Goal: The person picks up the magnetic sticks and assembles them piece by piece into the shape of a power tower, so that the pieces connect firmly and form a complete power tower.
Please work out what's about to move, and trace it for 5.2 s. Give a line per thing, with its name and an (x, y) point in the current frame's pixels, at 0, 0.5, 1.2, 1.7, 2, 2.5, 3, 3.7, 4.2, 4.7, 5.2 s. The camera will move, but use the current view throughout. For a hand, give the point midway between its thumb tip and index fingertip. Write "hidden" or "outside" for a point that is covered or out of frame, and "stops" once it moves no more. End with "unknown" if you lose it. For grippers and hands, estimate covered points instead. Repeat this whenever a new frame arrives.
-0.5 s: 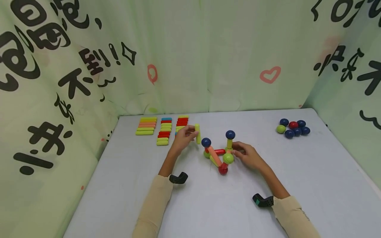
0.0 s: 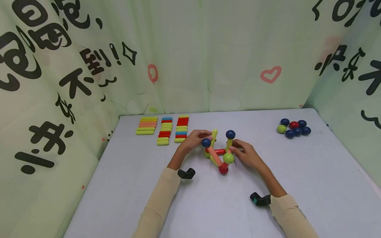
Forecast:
long lime-green stick: (214, 138) (219, 144) (220, 146) (220, 145) (220, 145) (221, 145) (222, 146) (221, 148) (222, 147) stops
short lime-green stick: (180, 141) (180, 141) (180, 141) (186, 137) (202, 129) (211, 130) (222, 139) (222, 142) (224, 141) stops
short lime-green stick: (163, 143) (163, 143) (163, 143) (163, 143) (163, 143) (163, 143) (163, 143) (164, 141) (165, 140) (195, 132) (209, 139)
left hand: (219, 136) (224, 140) (186, 138) (192, 138) (207, 130) (215, 130) (227, 138) (175, 138) (172, 145) (198, 128) (215, 140)
right hand: (233, 145) (232, 145) (233, 153) (233, 153) (234, 149) (236, 139) (237, 139) (232, 158) stops

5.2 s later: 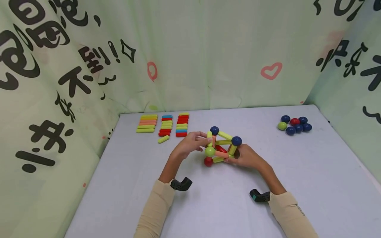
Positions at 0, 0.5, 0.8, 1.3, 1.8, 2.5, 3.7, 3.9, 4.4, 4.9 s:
magnetic stick-and-ball tower: (221, 148) (221, 147) (220, 147) (215, 145) stops
short lime-green stick: (225, 136) (225, 135) (225, 136) (222, 135) stops
short lime-green stick: (164, 139) (164, 139) (164, 139) (170, 139) (201, 133) (212, 144) stops
short red stick: (164, 134) (164, 134) (164, 134) (164, 134) (164, 134) (164, 134) (167, 135) (168, 135) (196, 118) (212, 119)
left hand: (215, 138) (215, 137) (191, 133) (178, 138) (206, 133) (213, 144) (173, 134) (173, 136) (200, 120) (217, 120)
right hand: (232, 156) (230, 156) (231, 157) (226, 156) (231, 147) (231, 145) (224, 157) stops

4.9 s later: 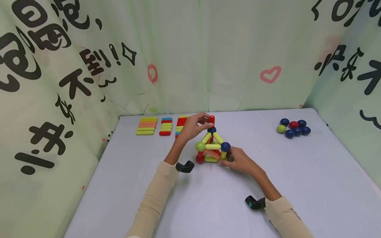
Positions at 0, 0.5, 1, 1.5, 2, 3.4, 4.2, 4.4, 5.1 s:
short lime-green stick: (207, 138) (206, 138) (206, 138) (206, 138) (207, 138) (212, 131) stops
short lime-green stick: (213, 147) (213, 147) (213, 146) (213, 146) (213, 147) (208, 139) hidden hidden (208, 139)
short red stick: (212, 121) (211, 122) (211, 121) (211, 121) (211, 121) (225, 121) stops
short red stick: hidden hidden (182, 140) (195, 131) (201, 138) (203, 123) stops
short light-blue stick: (182, 134) (182, 134) (182, 134) hidden hidden (193, 125) (217, 138) stops
left hand: (217, 122) (195, 130) (189, 141) (201, 130) (206, 136) (200, 128) (222, 138) (221, 138) (204, 127)
right hand: (225, 158) (224, 157) (224, 156) (224, 157) (224, 157) (217, 156) (220, 157) (234, 148) (280, 128)

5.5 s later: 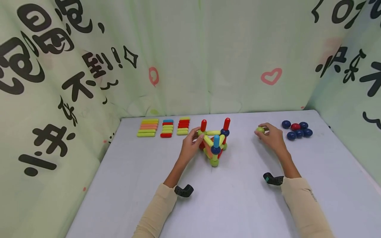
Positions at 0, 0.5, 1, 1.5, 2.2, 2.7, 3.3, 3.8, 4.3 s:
short lime-green stick: (208, 141) (209, 141) (210, 142) (216, 147) (216, 146) (216, 147) (216, 148) (219, 151) (222, 150)
short red stick: (227, 124) (226, 124) (226, 125) (220, 124) (216, 123) (215, 123) (214, 124) (208, 128) (208, 129)
short red stick: (203, 126) (203, 125) (204, 128) (204, 135) (204, 137) (204, 138) (204, 140) (207, 147) (212, 148)
short light-blue stick: (217, 141) (216, 141) (218, 143) (228, 142) (229, 140) (229, 139) (230, 139) (230, 138) (232, 136)
lime-green ball: (261, 131) (231, 114) (229, 116) (222, 114) (217, 114) (216, 113) (215, 114) (208, 118) (208, 119)
dark blue ball: (291, 136) (291, 136) (291, 136) (290, 135) (259, 128) (230, 129) (232, 129) (232, 128) (233, 126)
left hand: (208, 130) (209, 132) (210, 136) (214, 142) (214, 143) (215, 143) (214, 144) (209, 146) (215, 143)
right hand: (260, 128) (235, 114) (245, 115) (289, 131) (261, 126) (235, 127) (237, 129) (289, 120) (294, 134)

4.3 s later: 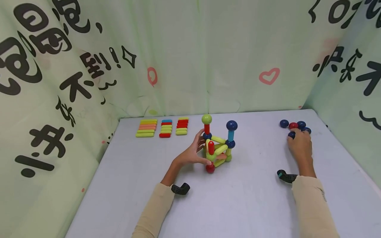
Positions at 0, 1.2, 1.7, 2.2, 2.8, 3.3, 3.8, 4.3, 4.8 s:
short red stick: (207, 129) (206, 128) (206, 128) (206, 128) (207, 128) (202, 130) (200, 133) stops
short red stick: (211, 148) (219, 146) stops
short light-blue stick: (231, 136) hidden (230, 128) (230, 128) (230, 128) (225, 126) (222, 126) stops
lime-green ball: (207, 119) (205, 118) (206, 119) (206, 119) (206, 118) (201, 121) stops
dark blue ball: (232, 126) (231, 118) (231, 118) (231, 118) (231, 118) (225, 117) (222, 117) (222, 116) (222, 114)
dark blue ball: (292, 135) (218, 135) stops
long lime-green stick: (145, 135) (145, 135) (145, 135) (145, 135) (146, 140) (161, 126) (203, 120) (210, 125) (211, 127)
left hand: (214, 143) (218, 139) (207, 135) (154, 135) (152, 138) (167, 122) (206, 120) (215, 123) (205, 120)
right hand: (292, 133) (223, 134) (236, 130) (237, 138) (227, 142) (225, 142) (225, 142) (226, 125) (228, 126)

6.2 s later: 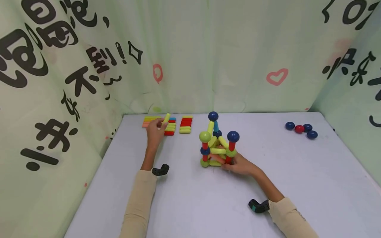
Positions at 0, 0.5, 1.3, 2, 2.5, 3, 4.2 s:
short red stick: (205, 145) (216, 153) (218, 152) (218, 152) (218, 152) (219, 152) (233, 143)
short red stick: (232, 146) (233, 138) (231, 132) (233, 130) (233, 131) (232, 130) hidden
lime-green ball: (205, 137) (217, 144) (220, 143) (220, 143) (220, 143) (221, 143) (236, 134)
dark blue ball: (213, 116) (203, 123) (202, 124) (202, 124) (202, 124) (201, 124) (217, 155)
dark blue ball: (233, 136) (235, 129) (233, 123) (235, 120) (234, 120) (233, 118) (200, 127)
long lime-green stick: (211, 128) (208, 139) (209, 140) (209, 140) (209, 139) (209, 139) (227, 152)
long lime-green stick: (166, 120) (207, 117) (220, 126) (221, 129) (221, 129) (221, 128) (207, 145)
long salmon-pink stick: (146, 126) (146, 126) (146, 126) (146, 126) (156, 126) (156, 128) (213, 117)
left hand: (172, 122) (211, 119) (223, 123) (218, 121) (161, 124) (158, 128) (216, 115)
right hand: (223, 156) (229, 153) (235, 133) (235, 132) (229, 152) (225, 152) (228, 159)

